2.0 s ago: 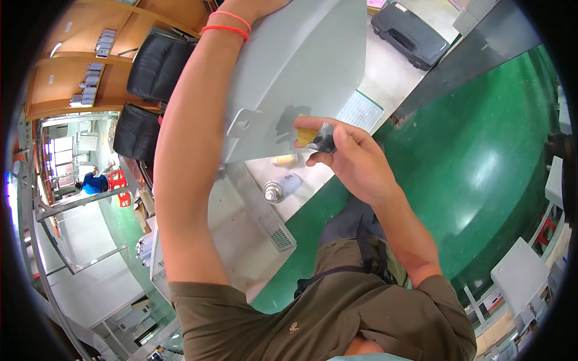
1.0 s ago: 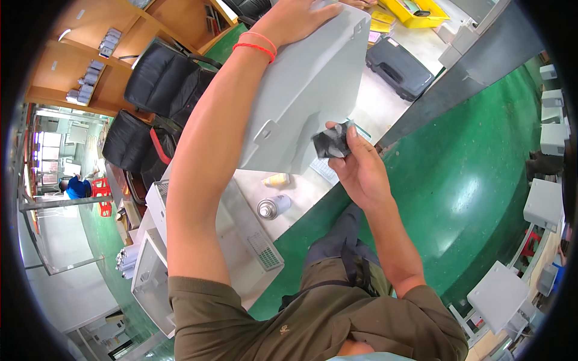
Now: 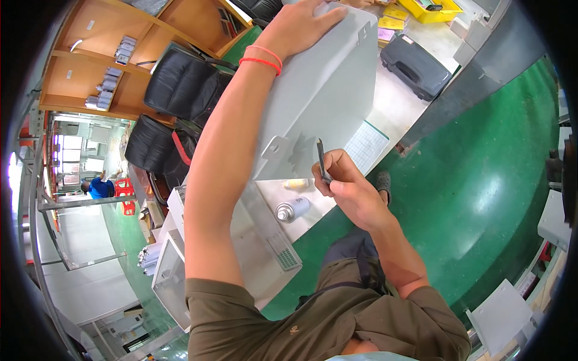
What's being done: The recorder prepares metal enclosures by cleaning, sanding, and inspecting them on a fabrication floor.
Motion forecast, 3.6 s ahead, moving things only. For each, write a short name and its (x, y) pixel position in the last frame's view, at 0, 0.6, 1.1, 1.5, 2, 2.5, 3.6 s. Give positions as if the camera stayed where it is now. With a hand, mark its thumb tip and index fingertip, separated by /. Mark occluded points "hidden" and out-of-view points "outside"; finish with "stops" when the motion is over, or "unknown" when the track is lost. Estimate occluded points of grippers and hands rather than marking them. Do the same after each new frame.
yellow and black sandpaper piece: (322, 161) (311, 143) (305, 145) (302, 153) (305, 146) (325, 133) (310, 139)
left hand: (342, 10)/(329, 0) (343, 10)/(332, 0) (343, 16)/(341, 7) (342, 11)/(330, 3) (342, 17)/(330, 3) (346, 20)/(329, 10) (339, 19)/(333, 1)
right hand: (331, 186)/(325, 169) (315, 167)/(308, 143) (292, 164)/(288, 140) (291, 169)/(287, 146) (298, 167)/(293, 142) (312, 159)/(312, 130) (295, 156)/(297, 135)

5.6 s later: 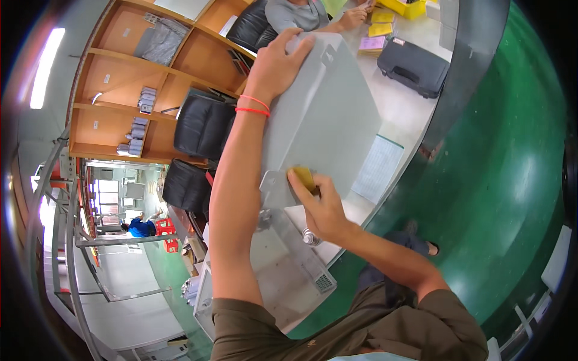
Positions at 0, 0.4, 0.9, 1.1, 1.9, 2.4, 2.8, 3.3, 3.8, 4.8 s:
yellow and black sandpaper piece: (303, 178) (304, 172) (304, 168) (304, 166) (304, 170) (307, 172) (307, 172) (307, 173) (308, 172) (310, 168)

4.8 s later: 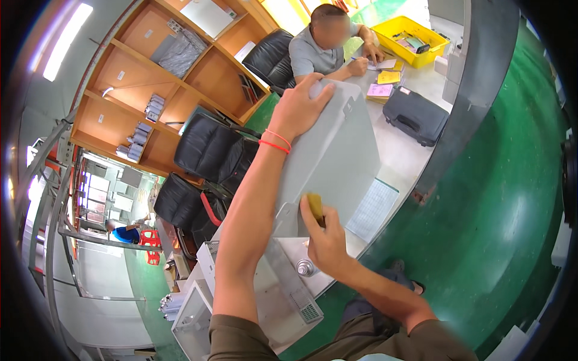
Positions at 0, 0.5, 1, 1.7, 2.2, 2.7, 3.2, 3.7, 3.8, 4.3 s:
yellow and black sandpaper piece: (315, 206) (315, 205) (314, 205) (313, 210) (313, 211) (312, 208) (339, 211) (333, 223) (328, 219) (312, 206)
right hand: (315, 231)/(302, 203) (314, 232)/(302, 202) (316, 230)/(302, 202) (314, 232)/(302, 201) (314, 236)/(301, 206) (315, 235)/(302, 203) (333, 230)/(338, 206) (341, 208)/(327, 209) (331, 212)/(323, 207) (301, 215)/(304, 203)

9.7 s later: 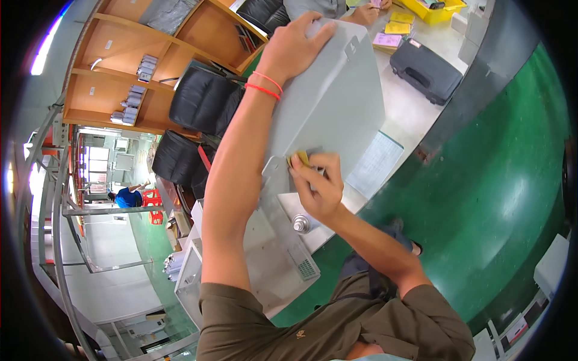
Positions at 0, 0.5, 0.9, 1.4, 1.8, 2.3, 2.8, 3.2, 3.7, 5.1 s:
yellow and black sandpaper piece: (302, 159) (300, 163) (405, 121) (408, 105) stops
aerosol spray can: (304, 223) (304, 223) (304, 223) (304, 223) (304, 223) (304, 223) (427, 266) (513, 270) (525, 297) (524, 289)
left hand: (331, 27)/(318, 19) (331, 28)/(318, 19) (330, 29)/(317, 20) (330, 27)/(318, 20) (328, 26)/(314, 17) (328, 23)/(320, 20) (314, 26)/(307, 17) (288, 27)/(286, 21) (307, 20)/(304, 10) (387, 320)/(381, 317)
right hand: (291, 166)/(292, 157) (294, 170)/(293, 160) (402, 121)/(404, 115) (313, 100)/(353, 62) (301, 180)/(321, 147) (299, 240)/(303, 210) (428, 240)/(422, 200) (522, 250)/(519, 231) (534, 291)/(533, 275) (523, 269)/(541, 249)

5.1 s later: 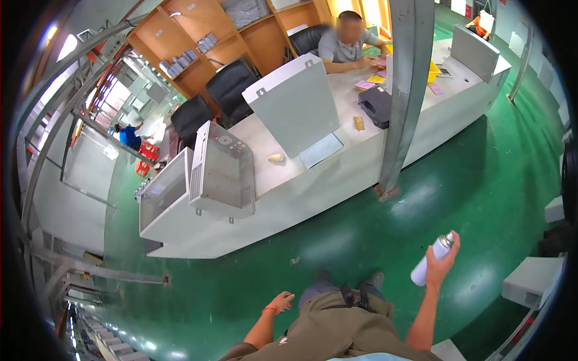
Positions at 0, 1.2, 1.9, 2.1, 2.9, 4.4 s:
aerosol spray can: (432, 260) (281, 266) (300, 281) (301, 282) (307, 283) (343, 123)
left hand: (295, 295)/(291, 295) (272, 279)/(273, 281) (270, 270)/(272, 271) (272, 272)/(274, 273) (271, 272)/(273, 273) (273, 63)/(274, 68)
right hand: (432, 249)/(453, 231) (297, 263)/(312, 245) (312, 278)/(338, 266) unknown

